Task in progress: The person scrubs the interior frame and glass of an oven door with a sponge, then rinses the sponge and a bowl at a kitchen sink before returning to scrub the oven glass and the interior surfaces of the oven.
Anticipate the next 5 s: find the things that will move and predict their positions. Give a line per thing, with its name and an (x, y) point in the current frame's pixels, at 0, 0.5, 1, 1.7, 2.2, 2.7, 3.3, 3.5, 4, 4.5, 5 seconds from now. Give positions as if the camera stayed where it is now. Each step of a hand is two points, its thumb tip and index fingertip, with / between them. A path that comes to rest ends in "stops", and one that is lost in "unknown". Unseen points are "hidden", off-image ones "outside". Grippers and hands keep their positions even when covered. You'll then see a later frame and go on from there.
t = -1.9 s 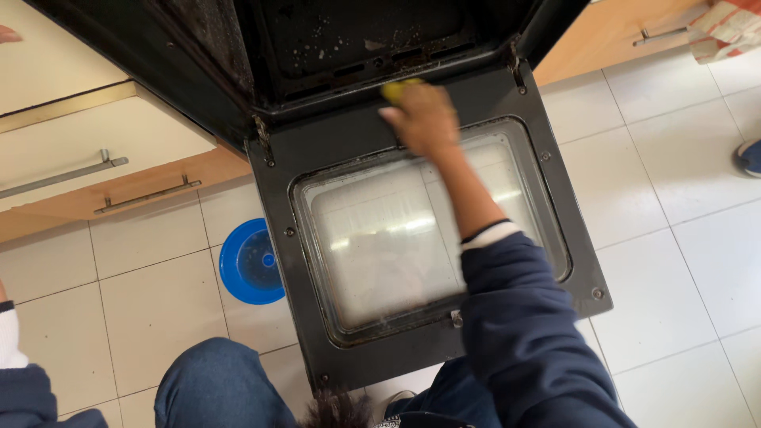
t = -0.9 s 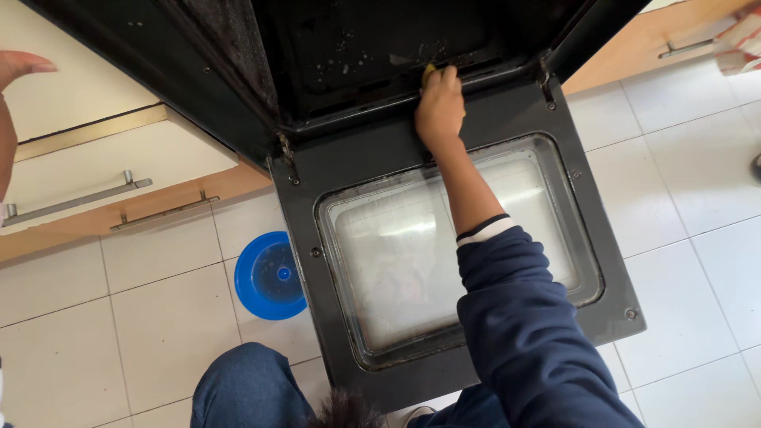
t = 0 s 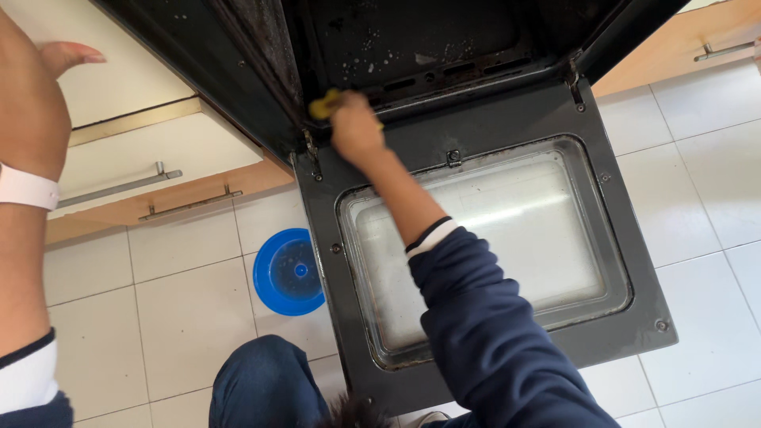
yellow and green sponge: (329, 106) (404, 105) (300, 87) (295, 95) (275, 30) (258, 30) outside outside outside (445, 59) (462, 59)
left hand: (103, 61)/(103, 59) (106, 69)/(41, 85) (101, 76)/outside (102, 68)/(9, 42) (113, 100)/(17, 70) (114, 100)/(13, 75) (117, 98)/(18, 82) (115, 95)/(22, 74) (119, 93)/(19, 68) (124, 90)/(28, 70) (123, 96)/(33, 80)
right hand: (360, 114)/(355, 100) (408, 118)/(401, 106) (306, 97)/(304, 88) (300, 105)/(298, 95) (280, 42)/(275, 31) (264, 54)/(258, 35) outside outside (226, 1)/outside (432, 76)/(431, 61) (445, 73)/(456, 54)

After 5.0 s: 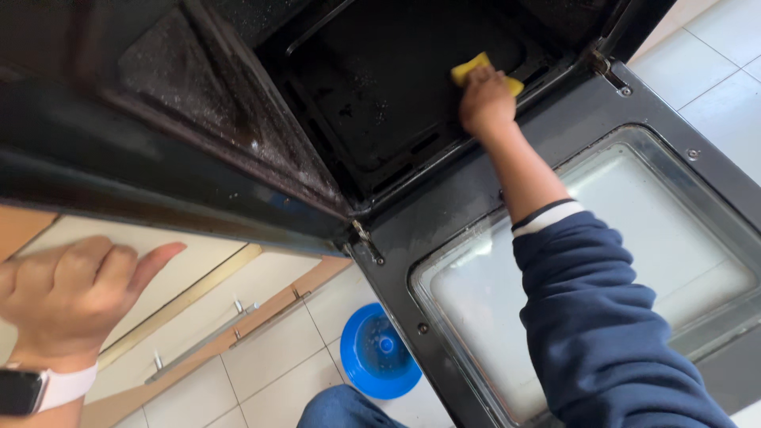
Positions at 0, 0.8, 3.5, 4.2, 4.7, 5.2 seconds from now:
yellow and green sponge: (482, 74) (423, 107) (343, 66) outside (335, 94) (479, 64)
right hand: (469, 95)/(473, 72) (432, 130)/(417, 114) (329, 90)/(342, 67) (403, 27)/(434, 3) (325, 111)/(341, 86) (461, 84)/(465, 76)

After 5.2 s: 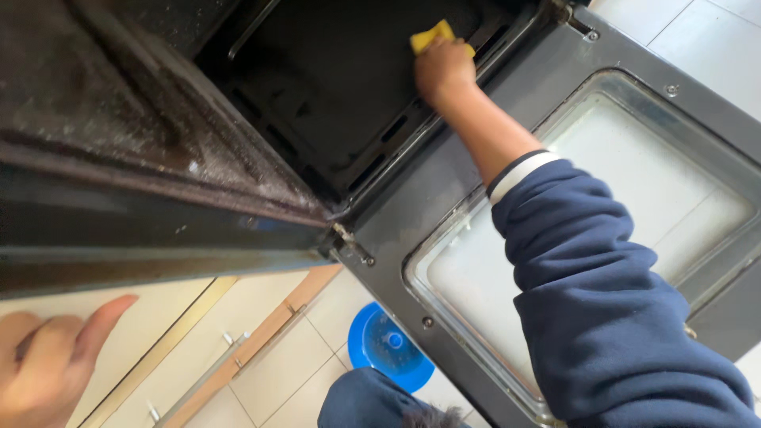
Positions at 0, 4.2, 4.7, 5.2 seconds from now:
yellow and green sponge: (438, 42) outside outside (380, 120)
right hand: (423, 66)/(426, 57) outside (496, 6)/(495, 6) (410, 128)/(410, 137)

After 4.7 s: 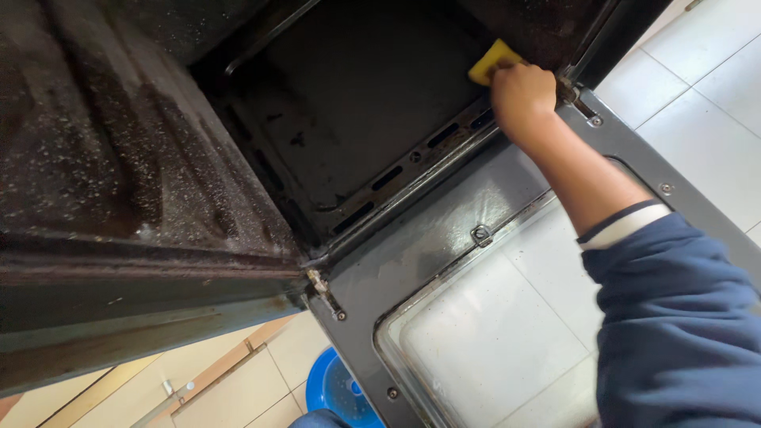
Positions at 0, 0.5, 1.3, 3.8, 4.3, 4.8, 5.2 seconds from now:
yellow and green sponge: (497, 64) (368, 173) (307, 127) (489, 191) (546, 197) (546, 217) (473, 203)
right hand: (501, 80)/(499, 78) (398, 186)/(397, 193) (321, 141)/(310, 131) (496, 197)/(481, 185) (559, 216)/(538, 204) (551, 249)/(531, 221) (481, 216)/(465, 203)

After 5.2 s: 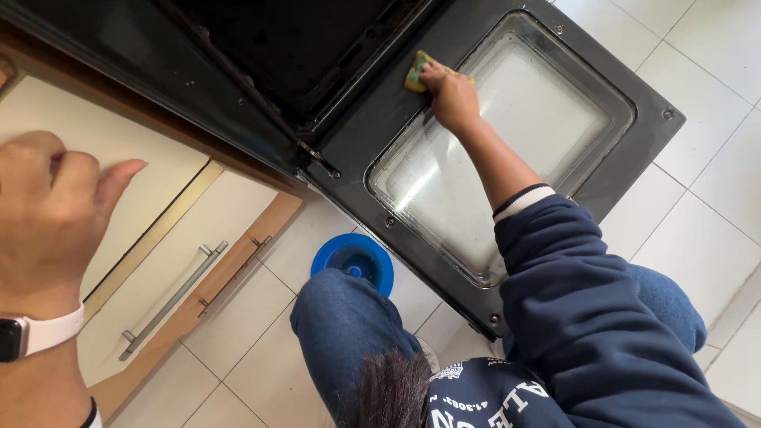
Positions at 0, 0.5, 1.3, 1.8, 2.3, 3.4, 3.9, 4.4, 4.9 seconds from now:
yellow and green sponge: (428, 74) (360, 182) (464, 88) (577, 93) (513, 148) (425, 228) (413, 245) (439, 269) (497, 297)
blue plastic bowl: (352, 270) (352, 270) (352, 270) (352, 270) (352, 270) (352, 270) (354, 278) (330, 274) (309, 348)
left hand: (145, 167)/(70, 191) (138, 166)/(62, 185) (221, 183)/(186, 190) (375, 231)/(351, 239) (385, 250)/(398, 259) (364, 296)/(366, 310) (372, 304)/(365, 303) (361, 301)/(347, 304) (355, 384)/(332, 384)
right hand: (436, 84)/(422, 76) (379, 188)/(350, 193) (482, 105)/(460, 88) (569, 114)/(549, 97) (539, 160)/(512, 152) (440, 223)/(415, 227) (420, 250)/(402, 260) (451, 270)/(434, 283) (521, 294)/(495, 286)

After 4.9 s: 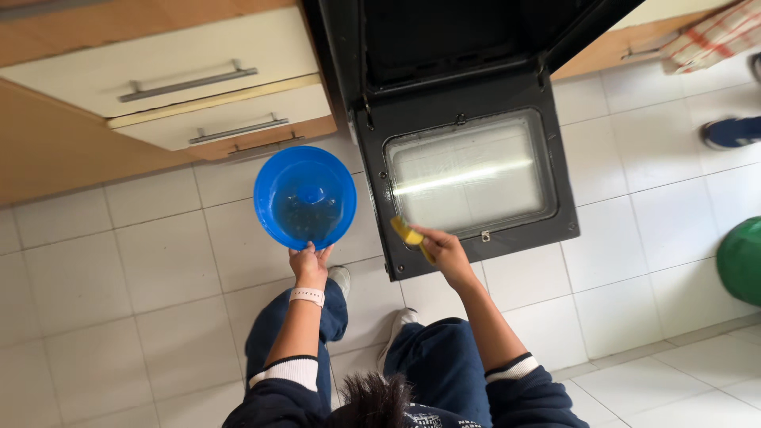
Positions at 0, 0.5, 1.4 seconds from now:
yellow and green sponge: (410, 237) (406, 260) hidden
blue plastic bowl: (306, 199) outside hidden
left hand: (307, 242)/(294, 236) (214, 355)/(200, 328) unknown
right hand: (422, 243)/(413, 231) (426, 261)/(413, 235) unknown

